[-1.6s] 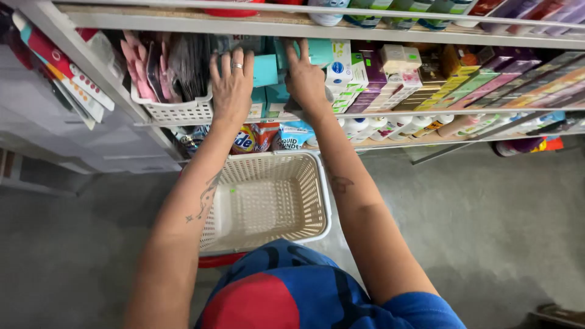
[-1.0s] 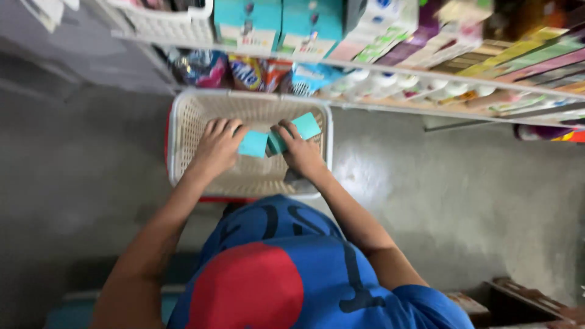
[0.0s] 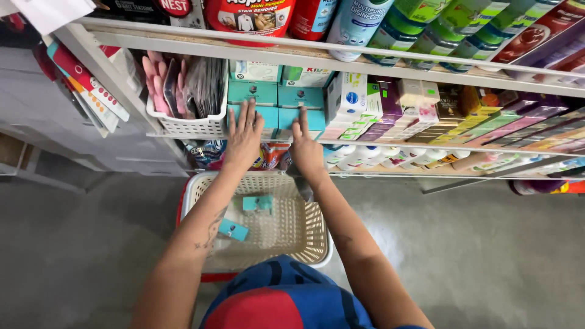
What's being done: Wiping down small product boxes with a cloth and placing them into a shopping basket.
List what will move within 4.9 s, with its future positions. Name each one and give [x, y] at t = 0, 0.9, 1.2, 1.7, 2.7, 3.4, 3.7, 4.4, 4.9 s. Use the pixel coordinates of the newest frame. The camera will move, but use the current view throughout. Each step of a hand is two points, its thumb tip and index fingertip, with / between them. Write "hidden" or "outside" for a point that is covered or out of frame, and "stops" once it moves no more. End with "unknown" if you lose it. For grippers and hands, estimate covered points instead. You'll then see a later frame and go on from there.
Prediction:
gray cloth: [300, 183] [296, 178] [303, 192] [280, 242] [317, 222] [314, 210] stops
teal and white box: [252, 122] [253, 132] [251, 145] [238, 221] [227, 239] stops
teal and white box: [301, 122] [299, 137] [302, 154] [273, 216] [257, 233] stops
teal and white box: [255, 69] [255, 69] [255, 69] [255, 69] [255, 69] [255, 69] [255, 68] [250, 79] [241, 203]
teal and white box: [306, 76] [306, 76] [306, 76] [306, 76] [306, 76] [306, 76] [304, 72] [310, 84] [278, 185]
left hand: [254, 130]/[257, 111] [246, 135]/[254, 114] [240, 155]/[249, 134] [260, 231]/[255, 209] [320, 200]/[318, 199] [272, 147]/[274, 123] [255, 78]/[251, 50] [252, 85]/[263, 60] [232, 210]/[244, 188]
right hand: [299, 142]/[299, 118] [295, 145]/[299, 121] [307, 169]/[307, 142] [276, 222]/[282, 217] [321, 240]/[322, 220] [299, 171]/[301, 147] [290, 87]/[298, 53] [311, 94]/[303, 71] [299, 203]/[287, 180]

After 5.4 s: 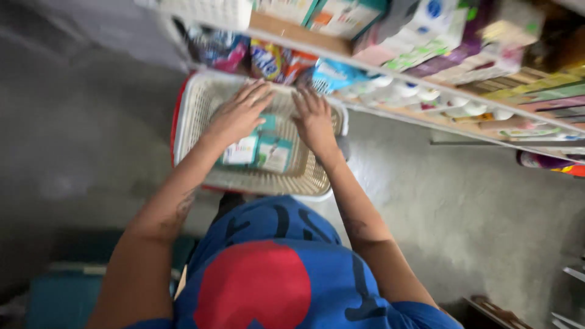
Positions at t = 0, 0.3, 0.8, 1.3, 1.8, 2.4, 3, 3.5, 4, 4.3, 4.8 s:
teal and white box: [285, 7] [285, 7] [281, 10] [279, 54] [252, 151] [260, 134] stops
teal and white box: [344, 17] [344, 17] [346, 22] [351, 70] [291, 162] [286, 162] [286, 162] [286, 162] [286, 162] [286, 162] hidden
teal and white box: hidden outside outside outside outside outside outside outside [267, 96] [249, 142] [232, 155]
teal and white box: hidden outside outside outside outside outside outside outside [324, 108] [293, 140] [283, 156]
left hand: [263, 123]/[272, 93] [291, 24]/outside [283, 27]/[294, 4] [275, 78]/[291, 56] [252, 157]/[257, 129] [292, 52]/[308, 17] outside outside [262, 118]/[286, 100] [243, 151]/[254, 125] [300, 8]/outside
right hand: [292, 124]/[293, 96] [326, 23]/outside [328, 45]/[326, 26] [326, 95]/[329, 66] [283, 158]/[282, 143] [309, 57]/[310, 22] outside outside [318, 138]/[324, 103] [296, 151]/[299, 125] [328, 3]/outside

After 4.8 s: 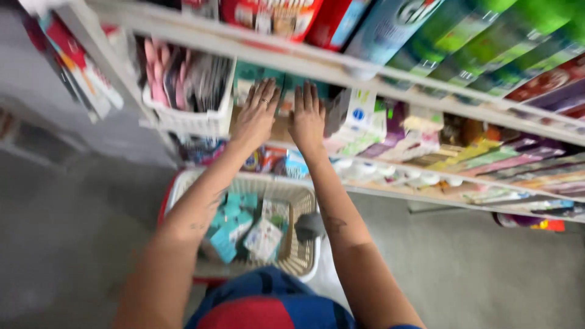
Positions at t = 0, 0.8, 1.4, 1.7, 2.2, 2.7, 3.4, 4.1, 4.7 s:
teal and white box: [254, 84] [257, 94] [247, 153] [236, 207] [238, 233] stops
teal and white box: [302, 94] [308, 98] [303, 155] [281, 206] [271, 229] stops
teal and white box: hidden [263, 73] [263, 73] [263, 73] [263, 73] [261, 64] [255, 70] [242, 190] [225, 230]
teal and white box: hidden hidden [307, 83] [307, 83] [307, 83] [303, 76] [301, 79] [288, 162] [262, 219]
left hand: [272, 118]/[277, 89] [263, 102]/[270, 86] [253, 171]/[262, 156] [242, 223]/[248, 196] [253, 210]/[258, 185] [267, 91]/[275, 53] [260, 87]/[268, 67] [230, 209]/[260, 188] [248, 198]/[255, 184]
right hand: [293, 112]/[297, 86] [294, 109]/[298, 87] [292, 174]/[288, 152] [273, 217]/[271, 194] [265, 201]/[261, 187] [295, 91]/[301, 63] [300, 86]/[298, 70] [285, 178]/[271, 167] [262, 187]/[260, 169]

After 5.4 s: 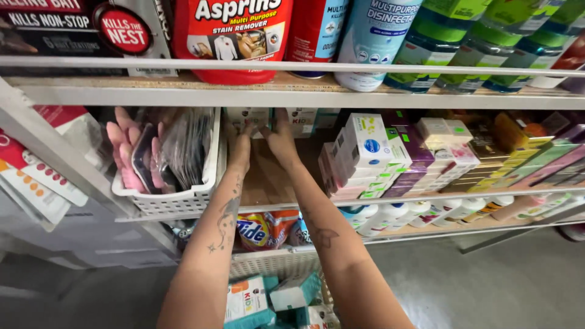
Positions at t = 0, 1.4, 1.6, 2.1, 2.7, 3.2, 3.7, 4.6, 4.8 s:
teal and white box: [248, 120] [250, 127] [260, 138] [282, 264] outside stops
teal and white box: hidden hidden hidden [270, 151] [270, 151] [279, 200] outside stops
teal and white box: [300, 121] [300, 121] [300, 121] [300, 121] [300, 121] [300, 121] [300, 121] [291, 128] [288, 126]
left hand: [252, 123]/[228, 111] [248, 138]/[224, 125] [261, 156]/[232, 138] [279, 274]/[257, 240] [274, 197]/[259, 177] [277, 222]/[239, 197] [278, 208]/[267, 186] [276, 102]/[264, 91] [275, 106]/[261, 95]
right hand: [260, 127]/[276, 97] [236, 127]/[248, 112] [248, 146]/[254, 133] [292, 276]/[296, 237] [285, 182]/[310, 158] [301, 209]/[321, 179] [293, 176]/[305, 159] [305, 107]/[308, 101] [302, 105]/[299, 106]

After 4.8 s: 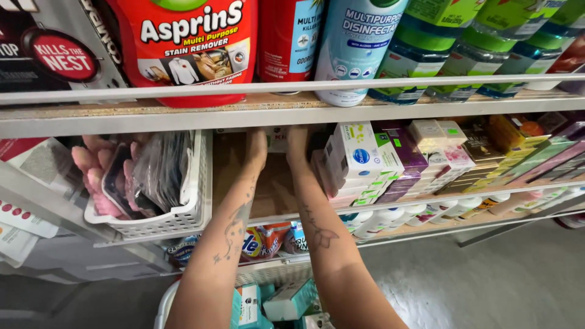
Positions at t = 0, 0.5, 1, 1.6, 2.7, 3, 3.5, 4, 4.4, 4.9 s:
gray cloth: outside outside outside outside [265, 196] [266, 177] [266, 184] [265, 192] [254, 190] hidden
teal and white box: [277, 139] [279, 173] [281, 316] [233, 316] [224, 300] stops
left hand: [261, 118]/[246, 106] [246, 187]/[240, 173] outside/[240, 304] outside/[205, 319] [260, 211]/[250, 183] [261, 188]/[256, 165] [237, 170]/[238, 151] [265, 162]/[259, 151] [272, 192]/[259, 207] [248, 167]/[242, 161]
right hand: [293, 113]/[290, 114] [286, 194]/[305, 182] outside/[319, 307] outside [274, 192]/[281, 168] [260, 178]/[268, 159] [258, 160]/[266, 145] [246, 189]/[250, 178] [256, 222]/[259, 206] [237, 200]/[239, 176]

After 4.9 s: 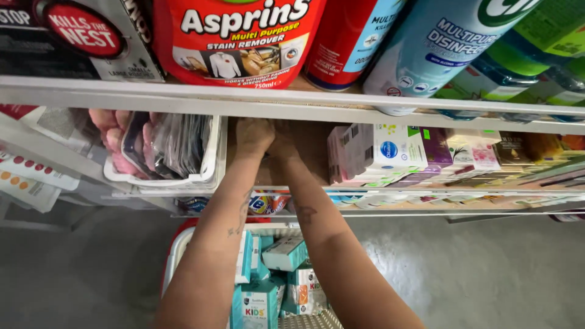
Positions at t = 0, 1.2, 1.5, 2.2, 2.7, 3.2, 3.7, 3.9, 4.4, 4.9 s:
gray cloth: hidden [276, 117] [260, 116] [269, 169] [252, 232] [270, 238] [265, 240] [305, 194] [332, 192] [320, 197]
teal and white box: [243, 258] [243, 258] [243, 258] [243, 258] [243, 258] [230, 262] outside outside outside [327, 319]
left hand: [270, 117]/[263, 109] [264, 147]/[255, 122] [247, 136]/[245, 108] [258, 185]/[261, 177] [238, 241]/[229, 237] [235, 243]/[232, 236] [291, 248]/[286, 225] [302, 254]/[292, 224] [303, 217]/[283, 201] [254, 205]/[260, 208]
right hand: [255, 148]/[258, 124] [278, 131]/[280, 112] [260, 128]/[257, 113] [278, 188]/[272, 177] [266, 226]/[265, 218] [268, 252]/[266, 245] [283, 234]/[285, 208] [326, 204]/[320, 191] [327, 206]/[337, 181] [324, 213]/[326, 183]

